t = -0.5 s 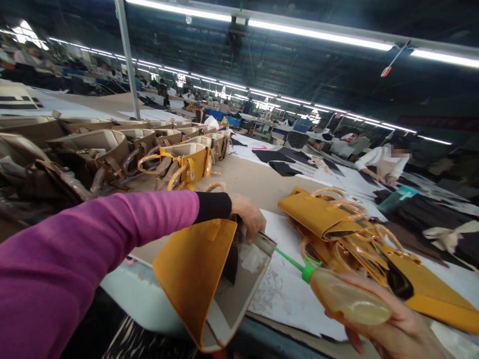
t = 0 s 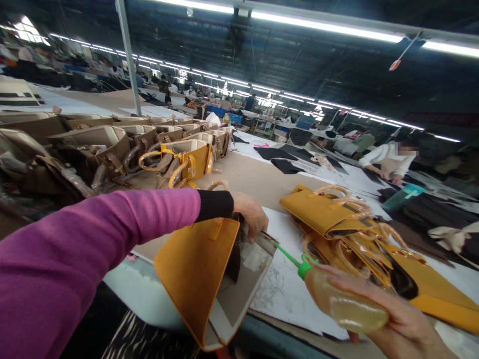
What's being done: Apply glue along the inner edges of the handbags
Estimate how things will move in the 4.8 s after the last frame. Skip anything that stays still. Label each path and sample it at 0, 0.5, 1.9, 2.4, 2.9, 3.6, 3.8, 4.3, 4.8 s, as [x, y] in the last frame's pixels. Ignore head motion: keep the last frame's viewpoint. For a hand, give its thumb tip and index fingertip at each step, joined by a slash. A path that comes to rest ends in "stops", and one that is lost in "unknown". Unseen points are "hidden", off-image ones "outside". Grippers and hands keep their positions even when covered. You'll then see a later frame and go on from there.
yellow handbag with brown lining: [215, 271] [215, 271] [215, 272] [218, 272] [234, 225] [227, 223] [225, 225] [221, 229] [220, 232]
glue bottle with green nozzle: [341, 297] hidden [319, 348] outside [313, 315] [279, 272] [275, 270] [272, 278] [272, 283]
left hand: [255, 249]/[258, 236] [251, 246]/[254, 239] [252, 244]/[256, 238] [249, 244]/[252, 244] [258, 200]/[264, 203] [245, 218]/[246, 220] [236, 225]/[240, 219] [234, 228]/[234, 219] [236, 226]/[233, 221]

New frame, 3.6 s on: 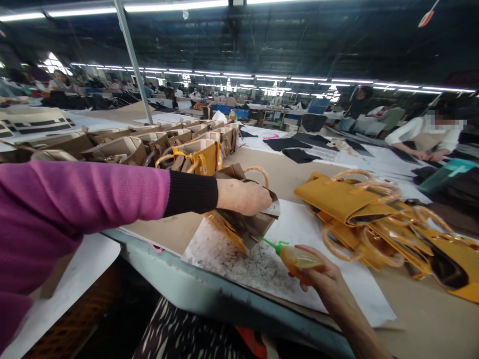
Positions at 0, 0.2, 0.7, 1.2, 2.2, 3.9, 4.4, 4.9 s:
yellow handbag with brown lining: [241, 214] [239, 217] [236, 220] [235, 223] [229, 233] [225, 234] stops
glue bottle with green nozzle: [298, 260] [294, 259] [291, 266] [291, 271] [284, 290] hidden hidden [285, 308]
left hand: [257, 209]/[259, 211] [250, 216]/[253, 210] [248, 219]/[247, 211] [250, 217]/[247, 212] [244, 226]/[244, 221] stops
right hand: [299, 264]/[296, 248] [294, 259]/[292, 245] [293, 268]/[287, 253] [291, 273]/[287, 258] [289, 290]/[282, 273] unknown

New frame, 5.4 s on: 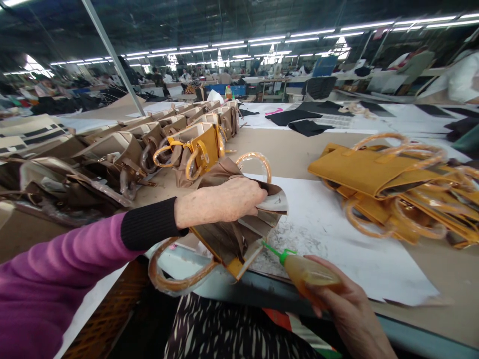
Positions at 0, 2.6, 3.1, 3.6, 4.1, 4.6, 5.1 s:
yellow handbag with brown lining: [236, 226] [279, 215] [276, 218] [298, 230] [295, 227] [291, 228] [294, 225]
glue bottle with green nozzle: [307, 276] hidden hidden outside [415, 165] [416, 170] [410, 167]
left hand: [259, 214]/[256, 207] [307, 291]/[295, 286] [295, 203]/[295, 201] [262, 207]/[277, 215] [321, 197]/[288, 179] [264, 185]/[270, 189] [264, 186]/[276, 181]

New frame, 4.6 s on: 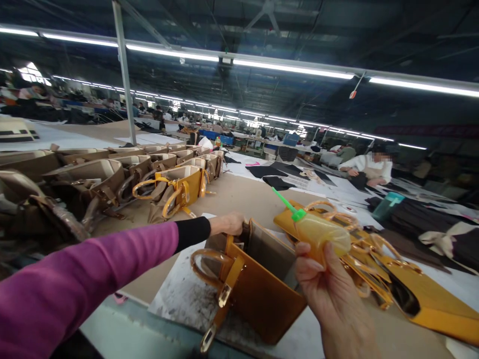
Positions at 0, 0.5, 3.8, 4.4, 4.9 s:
yellow handbag with brown lining: [253, 279] [257, 276] [211, 289] stops
glue bottle with green nozzle: [320, 236] [319, 234] [311, 292] [306, 298] [305, 304]
left hand: [235, 232]/[239, 237] [235, 234]/[246, 229] [253, 253]/[252, 247] [246, 248]/[249, 250] [248, 252]/[253, 253]
right hand: [324, 242]/[320, 228] [322, 238]/[324, 230] [311, 296]/[303, 279] [308, 298]/[300, 286] [305, 311]/[298, 293]

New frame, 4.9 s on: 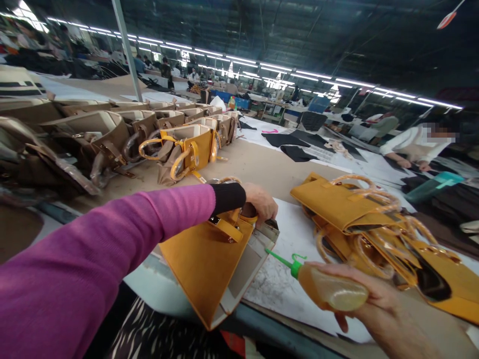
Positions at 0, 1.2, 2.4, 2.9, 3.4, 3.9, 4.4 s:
yellow handbag with brown lining: [221, 254] hidden [221, 256] [221, 246] [221, 236] [221, 225] [220, 225]
glue bottle with green nozzle: [329, 287] [304, 356] outside [312, 332] [313, 305] [298, 272] [289, 259]
right hand: [329, 294]/[321, 274] [306, 350]/[296, 332] outside/[299, 337] unknown

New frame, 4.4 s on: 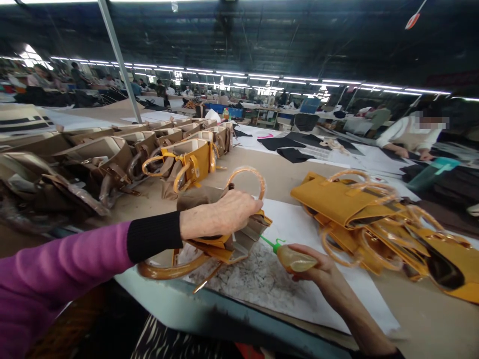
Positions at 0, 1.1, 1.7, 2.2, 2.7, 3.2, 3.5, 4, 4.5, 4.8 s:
yellow handbag with brown lining: [225, 231] [219, 245] [214, 253] [214, 256] stops
glue bottle with green nozzle: [295, 259] [291, 265] [290, 275] [290, 280] [286, 292] [287, 315] [285, 330] [282, 320] [281, 323] [280, 338]
left hand: [247, 214]/[251, 216] [239, 229]/[242, 231] [235, 237]/[240, 239] stops
right hand: [296, 267]/[288, 248] [290, 269]/[284, 254] [290, 282]/[282, 262] [291, 288]/[282, 266] [290, 304]/[276, 276] [285, 328]/[273, 299] [284, 345]/[269, 310] [283, 335]/[272, 301] [282, 340]/[273, 303] [279, 353]/[268, 310]

